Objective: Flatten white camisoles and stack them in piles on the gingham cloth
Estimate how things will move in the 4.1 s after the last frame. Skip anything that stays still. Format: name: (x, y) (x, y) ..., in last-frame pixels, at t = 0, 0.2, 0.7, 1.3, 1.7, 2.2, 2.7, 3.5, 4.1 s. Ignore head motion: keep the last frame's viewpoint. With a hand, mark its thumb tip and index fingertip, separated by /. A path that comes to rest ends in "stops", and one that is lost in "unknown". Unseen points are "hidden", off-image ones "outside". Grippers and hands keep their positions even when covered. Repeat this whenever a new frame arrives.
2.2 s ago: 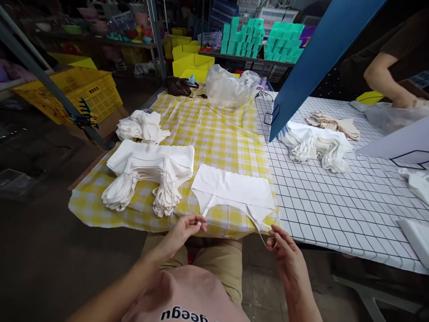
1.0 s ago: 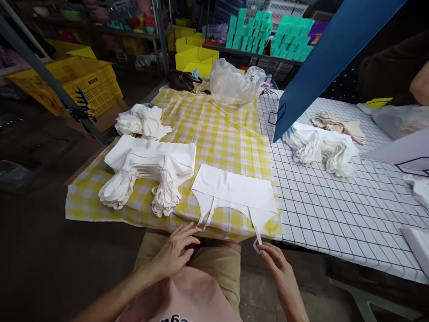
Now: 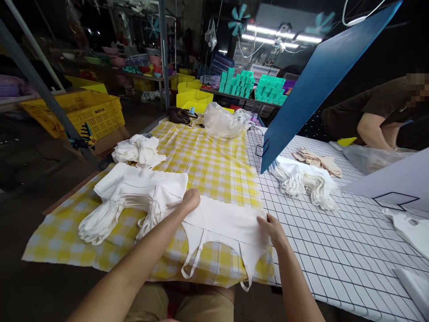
single white camisole: (227, 223) (229, 223) (239, 187) (221, 238) (230, 233) (253, 183) (244, 149) (215, 138) (171, 139)
left hand: (196, 197)/(197, 197) (198, 197)/(199, 195) (198, 178)/(202, 178) (172, 247)/(186, 243) (180, 223)/(191, 220) (186, 146)/(191, 152) (170, 103)/(172, 115) (127, 91)/(132, 111) (74, 95)/(84, 114)
right hand: (258, 217)/(259, 220) (262, 216)/(260, 217) (285, 205)/(283, 202) (267, 267)/(260, 260) (282, 244)/(278, 242) (342, 175)/(335, 183) (333, 115)/(328, 132) (302, 91)/(294, 115) (239, 97)/(244, 112)

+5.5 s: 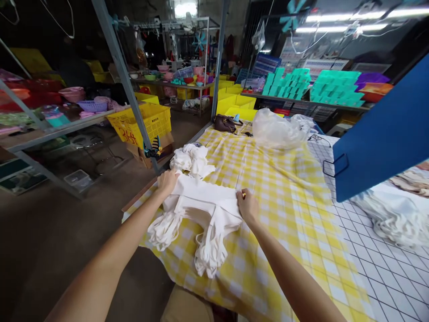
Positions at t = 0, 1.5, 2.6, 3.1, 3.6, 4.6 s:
single white camisole: (204, 194) (200, 201) (200, 203) (201, 200) stops
left hand: (179, 174)/(176, 174) (159, 222)/(160, 230) (151, 227)/(154, 231) (152, 228)/(157, 230) (155, 234)/(156, 236) (157, 240)/(153, 242)
right hand: (239, 192)/(238, 192) (201, 253)/(207, 260) (219, 268)/(219, 257) (207, 280)/(202, 273) (201, 286)/(195, 268) (205, 285)/(199, 268)

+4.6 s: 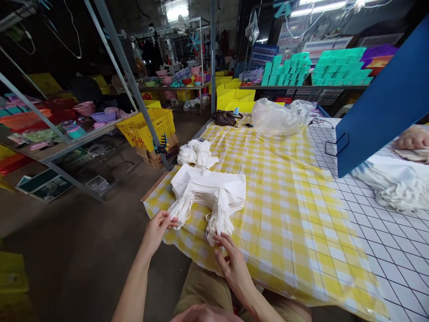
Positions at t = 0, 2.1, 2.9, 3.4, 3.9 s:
left hand: (174, 215)/(170, 219) (193, 169)/(193, 163) (189, 177)/(182, 180) stops
right hand: (216, 250)/(211, 238) (239, 179)/(242, 173) (230, 184)/(232, 187) (234, 183)/(234, 187) (231, 184)/(230, 184)

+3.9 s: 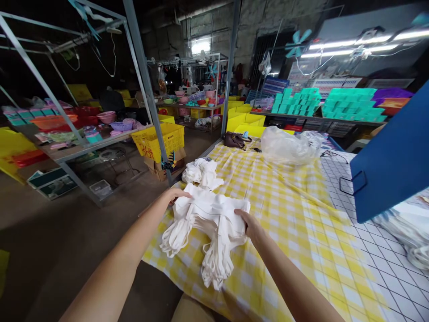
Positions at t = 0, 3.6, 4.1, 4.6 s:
stack of white camisoles: (209, 217) outside outside outside
right hand: (234, 211)/(232, 211) outside outside outside

